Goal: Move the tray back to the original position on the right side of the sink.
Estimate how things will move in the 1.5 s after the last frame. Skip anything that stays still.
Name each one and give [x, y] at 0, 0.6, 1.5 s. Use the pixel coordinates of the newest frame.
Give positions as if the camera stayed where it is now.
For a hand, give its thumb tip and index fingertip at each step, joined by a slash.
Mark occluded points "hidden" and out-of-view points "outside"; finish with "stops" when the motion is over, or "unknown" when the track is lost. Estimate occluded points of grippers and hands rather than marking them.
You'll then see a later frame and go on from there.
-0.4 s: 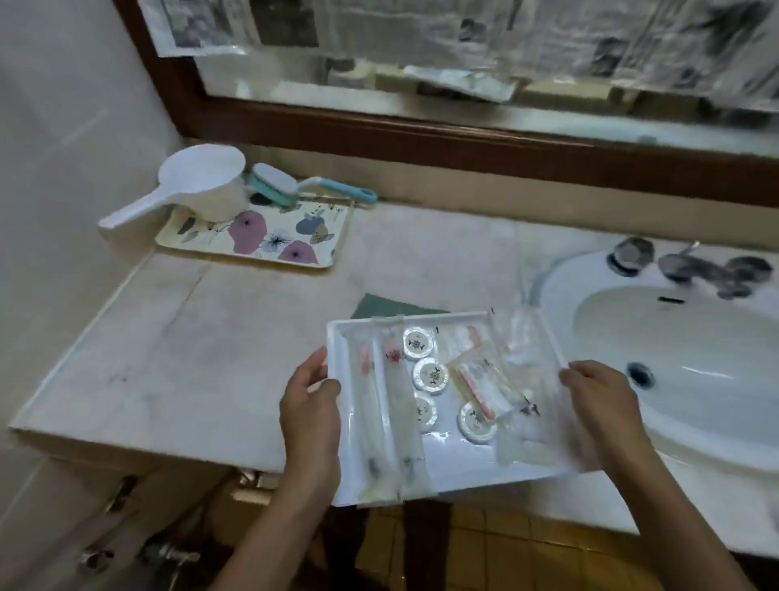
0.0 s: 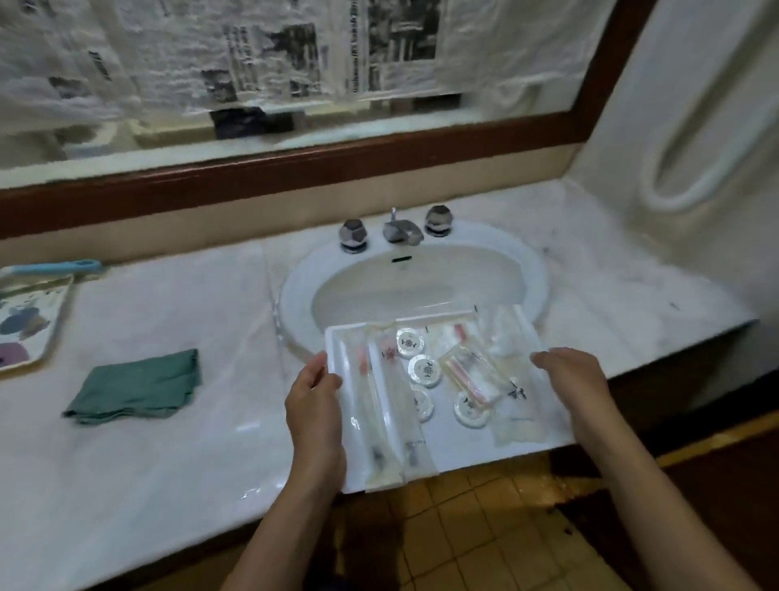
white tray of toiletries: [443, 395] [562, 290] [527, 205]
left hand: [334, 378]/[326, 350] [480, 270]/[474, 248] [487, 195]/[472, 196]
right hand: [532, 354]/[532, 357] [637, 276]/[642, 279] [567, 186]/[570, 190]

